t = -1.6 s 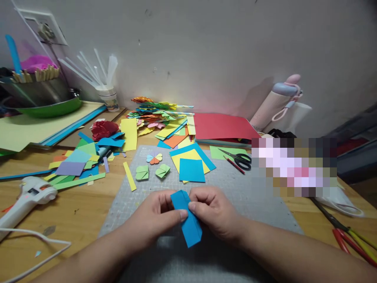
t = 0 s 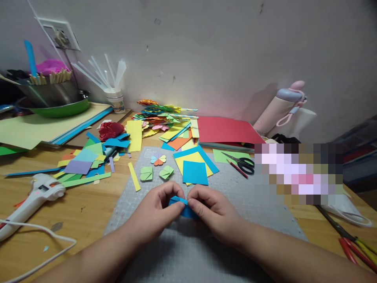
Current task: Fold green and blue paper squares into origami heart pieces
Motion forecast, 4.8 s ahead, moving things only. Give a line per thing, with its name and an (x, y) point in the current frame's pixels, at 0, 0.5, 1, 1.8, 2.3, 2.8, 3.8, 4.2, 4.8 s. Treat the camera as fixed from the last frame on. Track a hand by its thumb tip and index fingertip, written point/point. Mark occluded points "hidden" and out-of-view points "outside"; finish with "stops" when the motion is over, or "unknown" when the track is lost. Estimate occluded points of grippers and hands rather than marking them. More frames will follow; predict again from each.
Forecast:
folded blue paper piece: (184, 207) (184, 210) (185, 210) (186, 210) (189, 213) (188, 214) (187, 206) (187, 205) (191, 210)
left hand: (187, 205)/(183, 202) (187, 203)/(180, 206) (185, 199)/(178, 209) (183, 199)/(177, 210) (186, 204)/(178, 215) (188, 206)/(180, 215) (187, 196)/(185, 206) (185, 198)/(180, 205) (185, 207)/(186, 206)
right hand: (187, 201)/(193, 212) (188, 203)/(192, 212) (188, 203)/(193, 211) (188, 202)/(191, 207) (190, 201)/(196, 210) (188, 206)/(194, 211) (191, 199)/(194, 203) stops

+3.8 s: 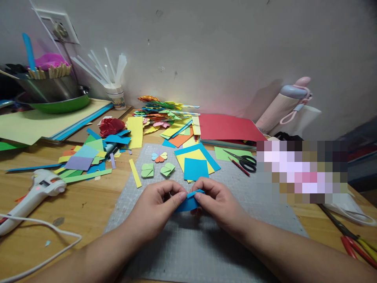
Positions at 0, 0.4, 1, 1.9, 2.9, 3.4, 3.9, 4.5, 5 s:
folded blue paper piece: (189, 203) (189, 202) (193, 206) (186, 201) (187, 207) (186, 207) (189, 206) (192, 209) (197, 201)
left hand: (189, 193)/(187, 203) (187, 195)/(182, 202) (186, 203)/(188, 202) (188, 192)/(184, 197) (190, 197)/(185, 203) (189, 195)/(183, 207) (191, 196)/(186, 202) (188, 202)/(180, 211) (191, 197)/(185, 204)
right hand: (193, 196)/(196, 199) (193, 196)/(197, 201) (193, 194)/(196, 201) (191, 198)/(196, 208) (193, 201)/(200, 214) (193, 203)/(200, 218) (195, 191)/(199, 203) (189, 201)/(193, 207) (189, 198)/(196, 208)

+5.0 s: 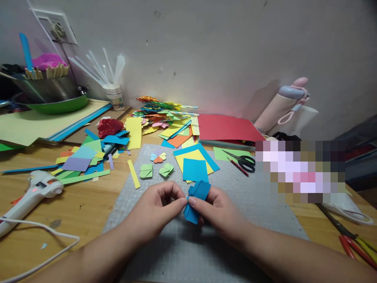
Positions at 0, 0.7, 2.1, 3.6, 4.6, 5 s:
folded blue paper piece: (196, 202) (199, 203) (200, 209) (198, 207) (199, 211) (201, 214)
left hand: (190, 198)/(184, 205) (193, 202)/(188, 205) (194, 204)/(187, 215) (188, 196)/(187, 204) (190, 205)/(185, 210) (189, 206)/(184, 215)
right hand: (188, 199)/(195, 208) (191, 198)/(200, 210) (194, 202)/(192, 211) (188, 202)/(192, 210) (189, 208)/(189, 218) (190, 214)/(184, 224)

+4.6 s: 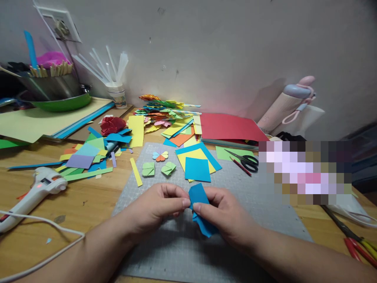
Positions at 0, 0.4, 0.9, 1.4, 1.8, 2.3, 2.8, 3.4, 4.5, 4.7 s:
folded blue paper piece: (202, 209) (203, 213) (203, 219) (200, 224) (202, 220) (201, 219) (201, 220) (199, 219) (203, 222) (203, 223)
left hand: (192, 203)/(187, 208) (192, 204)/(187, 213) (195, 211)/(183, 216) (193, 215)/(182, 221) (192, 213)/(183, 221) (190, 212)/(182, 221) (188, 215)/(181, 223) (188, 217)/(179, 225) (195, 207)/(186, 216) (193, 206)/(185, 218)
right hand: (191, 207)/(192, 216) (193, 212)/(187, 222) (192, 217)/(197, 223) (188, 216)/(195, 224) (190, 212)/(196, 222) (190, 214)/(200, 223) (192, 215)/(203, 224) (192, 219)/(203, 232) (193, 213)/(196, 222) (193, 213)/(192, 224)

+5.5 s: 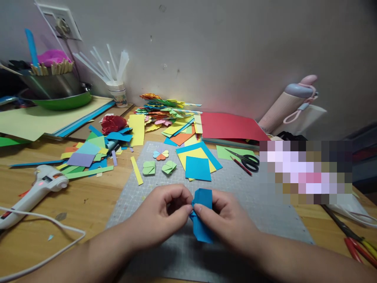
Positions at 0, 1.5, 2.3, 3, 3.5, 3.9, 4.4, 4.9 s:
folded blue paper piece: (203, 215) (206, 216) (206, 224) (199, 224) (198, 221) (201, 202) stops
left hand: (195, 208)/(191, 213) (199, 205)/(190, 210) (198, 210)/(186, 219) (195, 209)/(181, 220) (192, 207)/(176, 219) (193, 203)/(184, 215) (192, 207)/(184, 219) (195, 208)/(187, 218)
right hand: (192, 207)/(203, 219) (198, 205)/(194, 214) (198, 211)/(192, 226) (192, 214)/(192, 223) (190, 217)/(194, 224) (192, 203)/(199, 213) stops

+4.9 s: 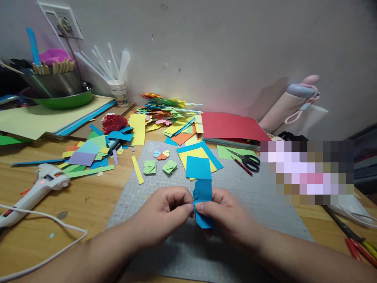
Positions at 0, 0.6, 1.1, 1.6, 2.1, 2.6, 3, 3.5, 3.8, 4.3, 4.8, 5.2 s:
left hand: (196, 207)/(188, 217) (195, 211)/(187, 218) (194, 213)/(184, 220) (192, 214)/(184, 221) (192, 212)/(181, 220) (194, 211)/(185, 219) (198, 204)/(189, 217) (199, 208)/(187, 219) (198, 210)/(187, 219) (201, 209)/(188, 219) (197, 202)/(184, 217) (196, 207)/(180, 218)
right hand: (193, 205)/(200, 214) (192, 209)/(199, 218) (192, 210)/(199, 219) (193, 212)/(199, 219) (192, 213)/(193, 218) (196, 213)/(197, 223) (198, 209)/(197, 219) (197, 210)/(199, 223) (197, 211)/(199, 223) (196, 211)/(202, 224) (195, 205)/(194, 219) (193, 209)/(195, 221)

